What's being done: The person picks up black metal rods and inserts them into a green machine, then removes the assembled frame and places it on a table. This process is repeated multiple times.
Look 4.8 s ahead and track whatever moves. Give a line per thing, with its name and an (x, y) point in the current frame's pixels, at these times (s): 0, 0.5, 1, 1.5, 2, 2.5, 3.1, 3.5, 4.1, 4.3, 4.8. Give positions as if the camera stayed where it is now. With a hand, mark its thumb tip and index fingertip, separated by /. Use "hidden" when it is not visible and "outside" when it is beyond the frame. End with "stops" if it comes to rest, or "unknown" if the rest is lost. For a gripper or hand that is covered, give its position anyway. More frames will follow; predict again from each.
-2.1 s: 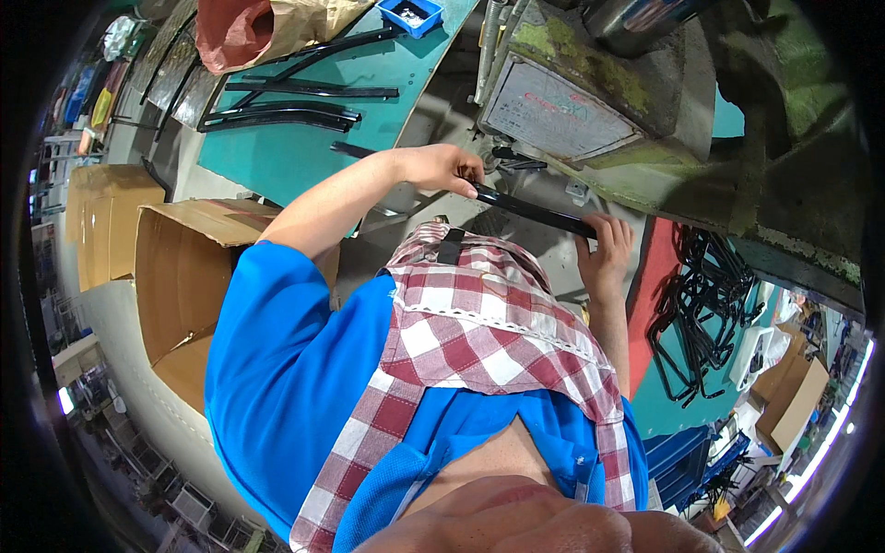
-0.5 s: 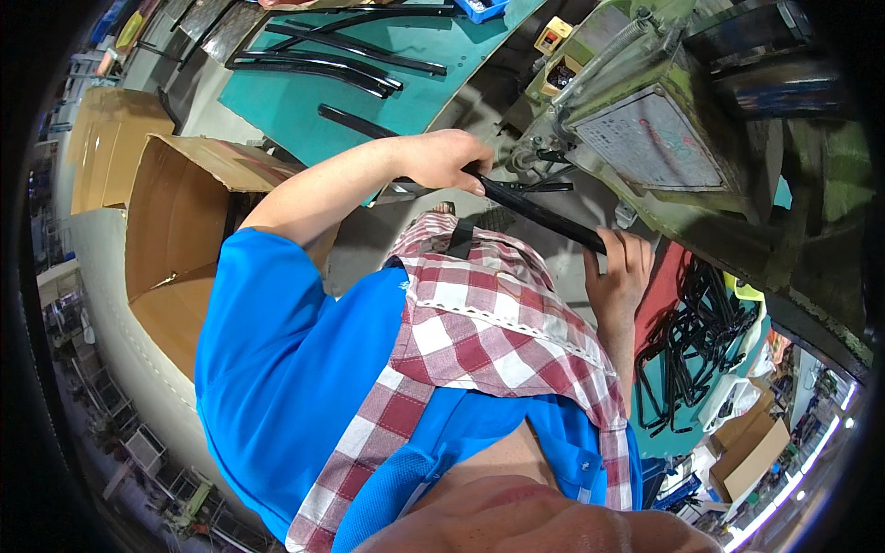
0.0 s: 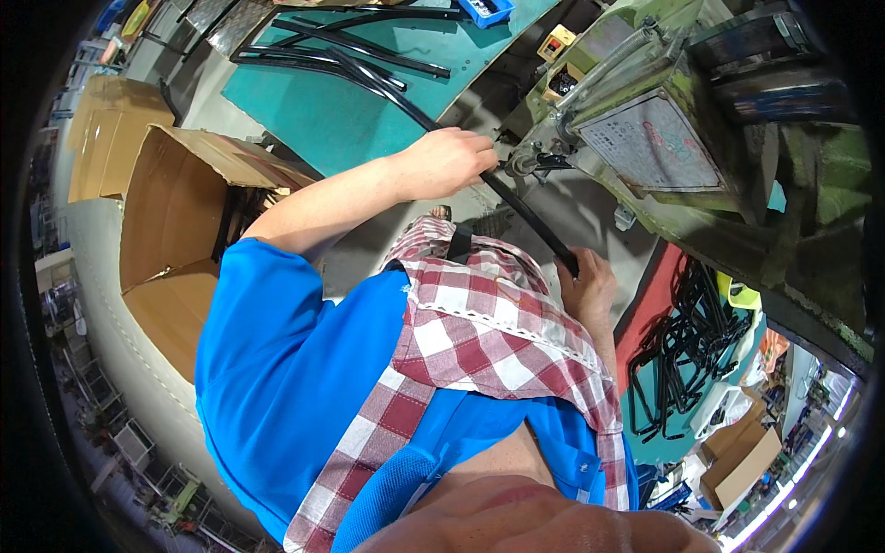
curved black metal rod: (456, 149) (398, 173) (414, 191) (455, 133) (678, 22) (619, 10) (641, 19) (641, 19) (641, 19) (641, 19) hidden
curved black metal rod: (325, 55) (325, 55) (325, 55) (325, 55) (325, 55) (325, 55) (325, 55) (442, 61) (496, 47) (538, 81) (568, 163)
left hand: (474, 184)/(480, 168) (425, 193)/(410, 196) (437, 200)/(448, 208) (452, 177)/(464, 179) (432, 189)/(436, 177) (423, 242)/(423, 224) (441, 241)/(437, 222) (440, 236)/(435, 220) (451, 220)/(452, 203) (473, 212)/(481, 194) (480, 155)/(505, 128)
right hand: (561, 265)/(572, 253) (548, 255)/(565, 243) (570, 260)/(588, 251) (571, 232)/(591, 223) (643, 72)/(645, 83) (634, 65)/(644, 67) (545, 88)/(547, 84) (518, 141)/(523, 125) (529, 110)/(544, 108) (543, 164)/(557, 157) (586, 253)/(609, 244)

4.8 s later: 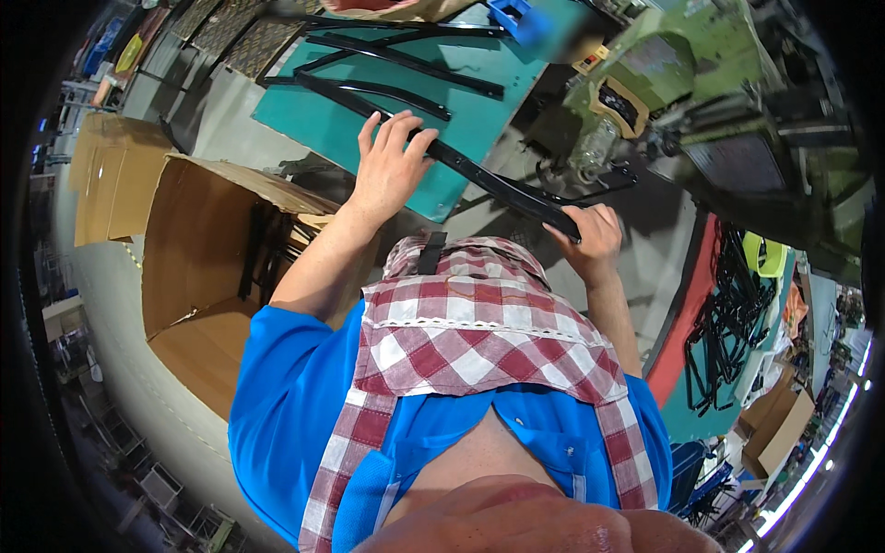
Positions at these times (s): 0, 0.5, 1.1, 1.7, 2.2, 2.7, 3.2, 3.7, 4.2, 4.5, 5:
curved black metal rod: (429, 144) (441, 186) (476, 173) (456, 183) (447, 206) (448, 208) (438, 207) (426, 188) (442, 159) (445, 162) (433, 188)
left hand: (424, 162)/(433, 133) (440, 197)/(426, 181) (466, 184)/(468, 183) (463, 190)/(463, 191) (457, 215)/(453, 216) (455, 213)/(450, 215) (454, 211)/(454, 214) (455, 195)/(457, 196) (465, 169)/(470, 167) (461, 173)/(462, 170) (447, 197)/(443, 195)
right hand: (551, 226)/(568, 211) (565, 220)/(583, 203) (594, 230)/(615, 210) (572, 229)/(591, 209) (560, 246)/(576, 228) unknown

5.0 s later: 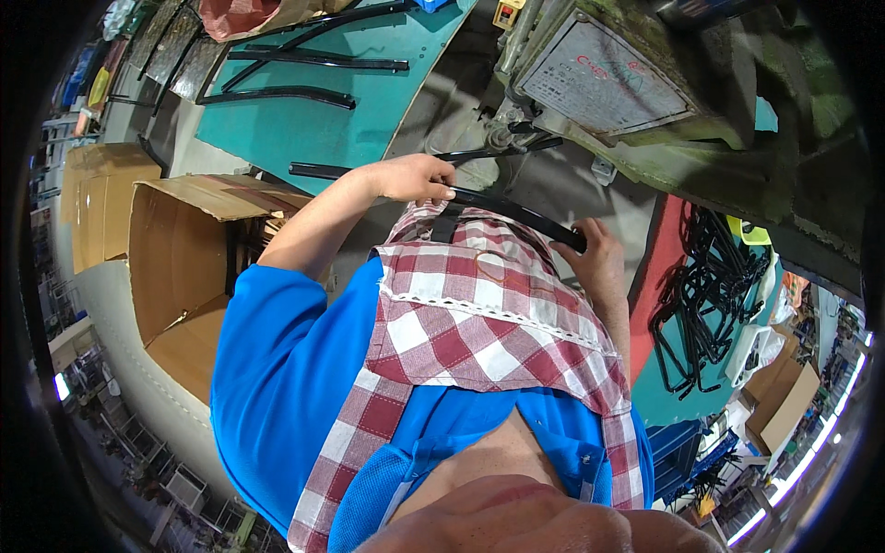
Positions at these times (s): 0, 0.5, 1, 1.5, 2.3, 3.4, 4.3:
curved black metal rod: (445, 192) (441, 218) (427, 213) (405, 248) (422, 211) (505, 124) (505, 123)
left hand: (450, 196)/(445, 194) (440, 221)/(439, 221) (421, 221)/(417, 210) (397, 256)/(391, 242) (414, 212)/(411, 214) (537, 136)/(538, 114) (540, 144)/(538, 125)
right hand: (560, 246)/(579, 231) (545, 256)/(560, 240) (522, 243)/(533, 226) (495, 256)/(503, 237) (540, 204)/(546, 192) (637, 181)/(643, 165) (637, 183)/(646, 167)

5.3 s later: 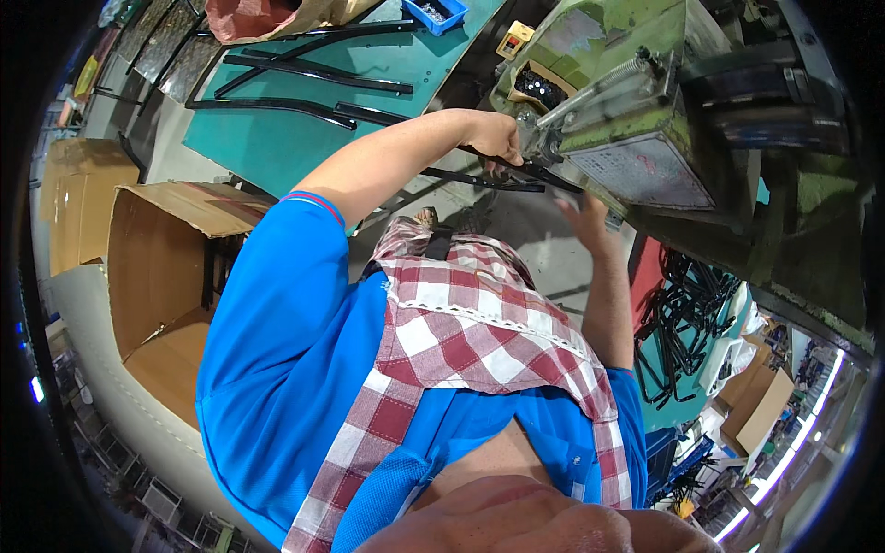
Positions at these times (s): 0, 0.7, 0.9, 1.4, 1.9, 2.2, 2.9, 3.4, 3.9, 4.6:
curved black metal rod: (477, 144) (481, 167) (476, 164) (466, 151) (452, 192) (455, 171) (436, 145) (442, 156) (454, 161) (451, 197)
black metal frame with crossbar: (467, 178) (467, 178) (467, 178) (467, 178) (467, 178) (467, 178) (467, 178) (467, 178) (467, 178) (485, 176)
left hand: (520, 165)/(504, 166) (562, 97)/(560, 97) (561, 102)/(558, 102) (553, 119)/(554, 116) (548, 189)/(542, 180) (514, 180)/(502, 163) (526, 175)/(512, 164) (525, 195)/(512, 178) (517, 195)/(498, 191) (506, 213)/(491, 214)
right hand: (565, 198)/(584, 174) (554, 233)/(573, 216) (554, 238)/(573, 220) (556, 232)/(571, 210) (555, 241)/(562, 224) (542, 222)/(547, 197) (524, 183)/(533, 170) (526, 199)/(537, 181) (545, 208)/(560, 186) (556, 221)/(560, 204)

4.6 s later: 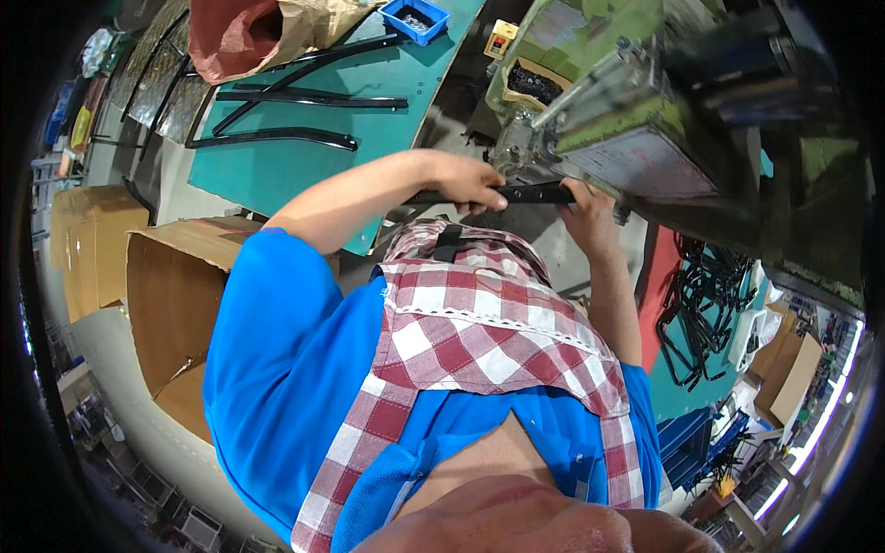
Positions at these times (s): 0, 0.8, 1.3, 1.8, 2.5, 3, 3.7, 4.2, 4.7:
curved black metal rod: (449, 195) (511, 271) (532, 286) (489, 300) (367, 326) (270, 364) hidden hidden hidden
black metal frame with crossbar: (482, 178) (513, 170) (576, 167) (444, 254) (307, 370) (190, 371) hidden hidden hidden
left hand: (506, 205)/(491, 207) (496, 293)/(484, 296) (505, 302)/(498, 289) (466, 322)/(461, 310) (375, 360)/(378, 374) (286, 375)/(266, 377) (392, 168)/(391, 162) (351, 94)/(352, 87) (253, 173)/(253, 169)
right hand: (560, 207)/(562, 188) (572, 253)/(568, 250) (583, 279)/(583, 276) (551, 278)/(564, 266) (414, 288)/(401, 276) (428, 271)/(416, 262) (479, 251)/(480, 239) (505, 256)/(512, 249) (575, 171)/(585, 164)

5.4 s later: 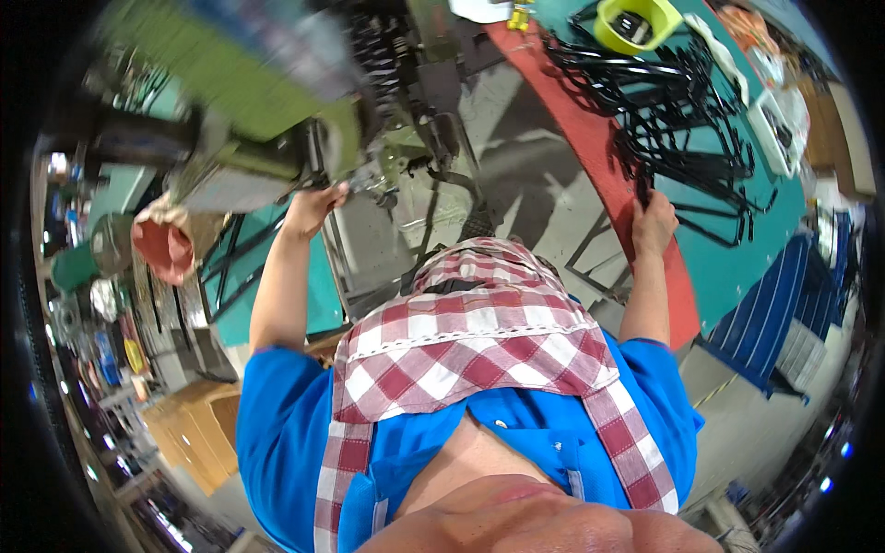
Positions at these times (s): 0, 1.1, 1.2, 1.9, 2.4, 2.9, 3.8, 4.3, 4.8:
curved black metal rod: (238, 292) (238, 292) (238, 292) (238, 292) (238, 292) (260, 283) (320, 254) (330, 217) (344, 216)
U-shaped black metal bar: (644, 189) (495, 201) (478, 196) (468, 183) (475, 183) (497, 178) (412, 215) stops
left hand: (342, 186)/(339, 191) (461, 196)/(467, 197) (476, 189)/(477, 198) (468, 171)/(464, 175) (416, 206)/(404, 193) (344, 243)/(342, 230) (424, 228)/(417, 221) (423, 195)/(419, 187) (425, 191)/(424, 178)
right hand: (637, 201)/(650, 194) (534, 204)/(542, 199) (510, 202)/(519, 199) (492, 186)/(500, 191) (500, 185)/(505, 194) (521, 185)/(525, 185) (533, 203)/(528, 192) (560, 181)/(555, 172) (583, 171)/(574, 165)

